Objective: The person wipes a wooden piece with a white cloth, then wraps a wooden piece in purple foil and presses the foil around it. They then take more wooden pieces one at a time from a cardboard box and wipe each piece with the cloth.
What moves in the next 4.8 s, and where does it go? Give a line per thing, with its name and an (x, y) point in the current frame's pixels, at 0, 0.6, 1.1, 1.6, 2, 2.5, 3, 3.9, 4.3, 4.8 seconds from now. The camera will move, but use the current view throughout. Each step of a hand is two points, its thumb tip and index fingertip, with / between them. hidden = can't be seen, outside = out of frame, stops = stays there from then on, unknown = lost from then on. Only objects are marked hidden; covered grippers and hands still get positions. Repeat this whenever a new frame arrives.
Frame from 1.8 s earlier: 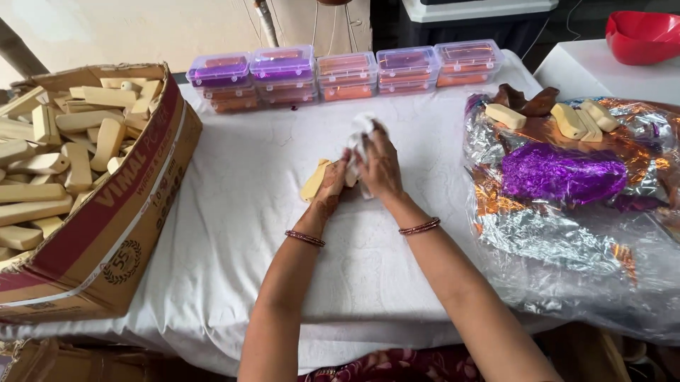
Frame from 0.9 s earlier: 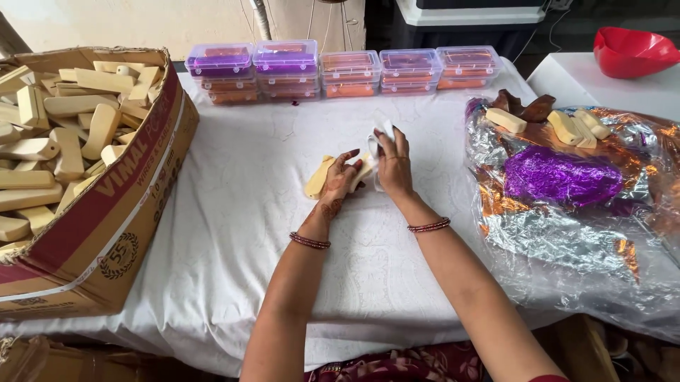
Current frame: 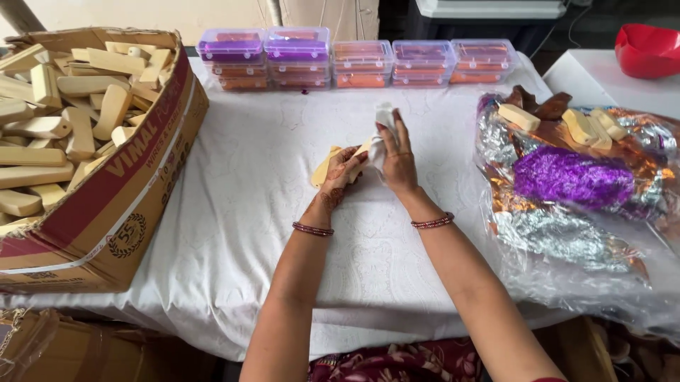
white cloth: (382, 127) (380, 122) (346, 151) (334, 155) (375, 122) (342, 147) (352, 142) (327, 158) (381, 122) (371, 125)
pale wooden piece: (361, 152) (360, 162) (353, 151) (345, 140) (363, 156) hidden hidden (351, 143) (353, 155) (359, 167)
left hand: (362, 155)/(364, 150) (359, 150)/(362, 146) (349, 141)/(365, 140) (331, 145)/(341, 135) (362, 151)/(367, 147) (336, 144)/(353, 139) (342, 146)/(344, 135) (334, 143)/(346, 137) (345, 146)/(349, 135) (360, 152)/(366, 148)
right hand: (373, 144)/(373, 123) (378, 144)/(374, 124) (349, 160)/(341, 146) (340, 173)/(335, 157) (373, 140)/(373, 121) (340, 169)/(341, 150) (355, 157)/(355, 148) (341, 174)/(334, 162) (381, 140)/(380, 125) (376, 140)/(373, 128)

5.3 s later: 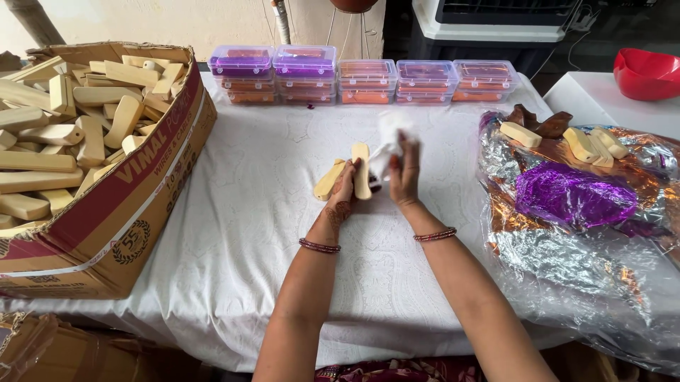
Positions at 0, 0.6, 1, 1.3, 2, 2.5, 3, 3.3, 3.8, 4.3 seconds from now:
white cloth: (390, 136) (339, 175) (395, 136) (370, 161) (383, 157) (366, 163) (351, 163) (390, 160) (388, 166) (375, 163)
pale wooden piece: (361, 171) (351, 158) (371, 170) (367, 184) (371, 180) (363, 180) stops
left hand: (353, 165)/(360, 160) (340, 160)/(354, 154) (376, 182)/(365, 157) (371, 192)/(357, 164) (371, 194)/(354, 158) (357, 172)/(356, 169) (351, 176)/(351, 175) (355, 174)/(359, 171) stops
right hand: (391, 154)/(398, 135) (347, 191)/(356, 188) (395, 156)/(394, 142) (380, 167)/(371, 163) (393, 162)/(389, 162) (377, 175)/(374, 170) (363, 180)/(360, 167) (395, 167)/(392, 162) (388, 174)/(388, 167) (380, 176)/(374, 164)

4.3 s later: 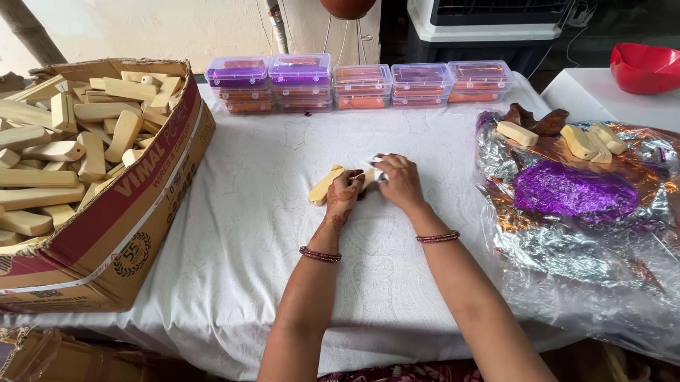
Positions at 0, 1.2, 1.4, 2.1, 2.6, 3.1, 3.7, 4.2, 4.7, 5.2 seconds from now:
white cloth: (376, 164) (378, 165) (390, 155) (395, 155) (384, 156) (359, 154) (355, 156) (366, 169) (367, 154) (367, 157)
left hand: (361, 176)/(358, 171) (365, 190)/(346, 153) (369, 190)/(346, 152) (368, 189)/(349, 152) (363, 192)/(353, 153) (356, 175)/(353, 170) (350, 172)/(354, 170) (349, 171)/(351, 169) (356, 175)/(349, 162) (367, 189)/(351, 150)
right hand: (382, 177)/(376, 165) (374, 169)/(379, 165) (392, 157)/(392, 152) (394, 160)/(393, 153) (370, 169)/(378, 165) (358, 172)/(362, 166) (355, 179)/(354, 161) (372, 185)/(368, 168) (383, 171)/(374, 163) (382, 174)/(376, 162)

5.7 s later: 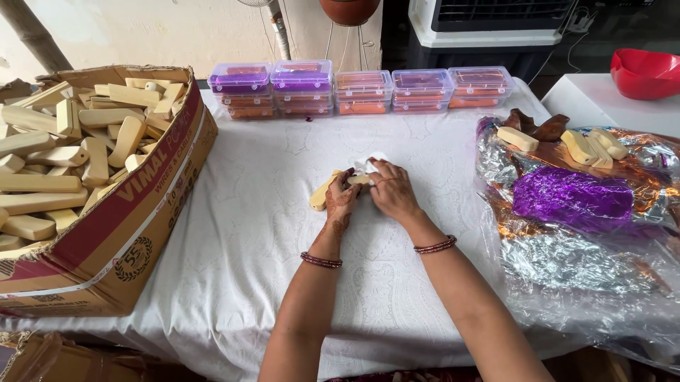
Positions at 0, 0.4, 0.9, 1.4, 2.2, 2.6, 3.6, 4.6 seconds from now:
white cloth: (367, 164) (361, 163) (391, 160) (360, 171) (382, 165) (361, 168) (387, 161) (367, 157)
left hand: (359, 185)/(351, 171) (359, 191)/(343, 158) (365, 191)/(357, 168) (363, 192)/(359, 179) (366, 199)/(359, 169) (363, 197)/(351, 169) (367, 200)/(357, 167) (368, 197)/(361, 172)
right hand: (377, 185)/(371, 174) (366, 178)/(366, 164) (394, 162)/(396, 153) (364, 180)/(367, 172) (383, 170)/(385, 167) (363, 179)/(366, 172) (391, 167)/(392, 157) (370, 169)/(375, 153)

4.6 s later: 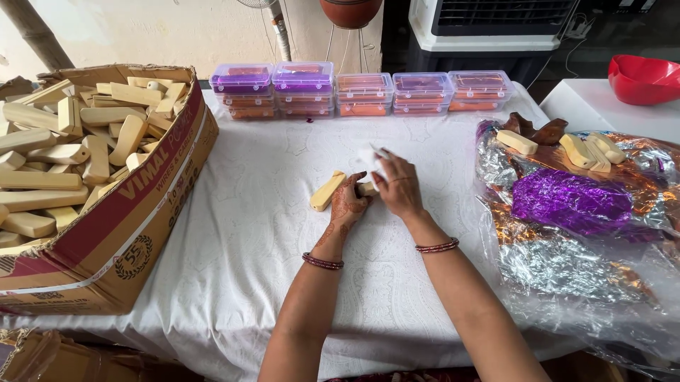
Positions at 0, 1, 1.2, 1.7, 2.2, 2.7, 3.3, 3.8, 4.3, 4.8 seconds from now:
white cloth: (371, 160) (370, 170) (372, 169) (380, 165) (376, 166) (354, 176) (349, 175) (341, 179) (361, 162) (357, 168)
pale wooden piece: (367, 189) (368, 190) (368, 189) (373, 187) (408, 179) stops
pale wooden piece: (326, 190) (326, 190) (326, 190) (326, 190) (326, 190) (331, 176) (343, 173) (350, 184) (355, 194) (352, 197)
left hand: (371, 200)/(364, 175) (372, 201)/(362, 173) (371, 202)/(363, 172) (372, 202)/(363, 171) (364, 183)/(349, 165) (333, 180)/(324, 165) (329, 166)/(353, 171) (338, 172)/(346, 169) (345, 177)/(358, 175) (327, 168)/(356, 174)
right hand: (373, 173)/(378, 156) (375, 177)/(375, 170) (375, 176)/(377, 169) (384, 172)/(385, 166) (381, 175)/(381, 168) (356, 188)/(355, 185) (346, 197)/(347, 182) (347, 194)/(344, 179) (360, 176)/(365, 166) (356, 188)/(354, 177)

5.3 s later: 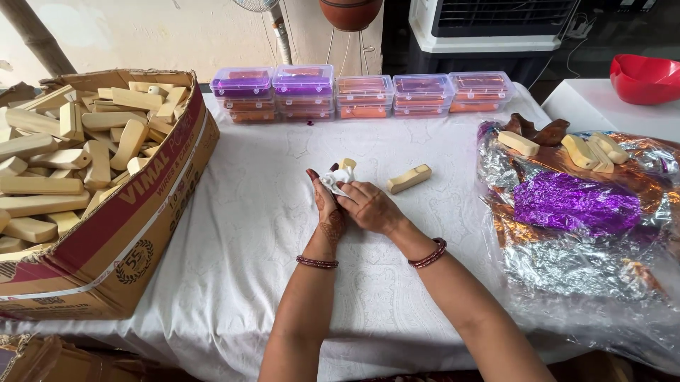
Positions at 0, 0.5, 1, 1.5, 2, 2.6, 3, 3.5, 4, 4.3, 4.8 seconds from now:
white cloth: (337, 179) (348, 173) (362, 162) (360, 166) (345, 177) (366, 158) (348, 177) (360, 164) (364, 159) (350, 174) (365, 159)
pale wooden piece: (345, 173) (349, 183) (353, 193) (351, 194) (353, 171) (354, 194) stops
left hand: (307, 171)/(340, 164) (319, 168)/(349, 168) (325, 167)/(352, 173) (329, 169)/(350, 175) (318, 167)/(346, 163) (336, 168)/(359, 174) (325, 170)/(348, 172) (333, 169)/(354, 174) (338, 170)/(360, 175) (324, 168)/(349, 163) (335, 168)/(358, 172)
right hand: (346, 200)/(340, 196) (353, 192)/(348, 186) (365, 182)/(363, 171) (360, 184)/(358, 176) (351, 203)/(346, 191) (368, 179)/(368, 164) (355, 199)/(349, 187) (363, 186)/(360, 173) (365, 178)/(365, 167) (354, 194)/(348, 186) (364, 178)/(362, 165)

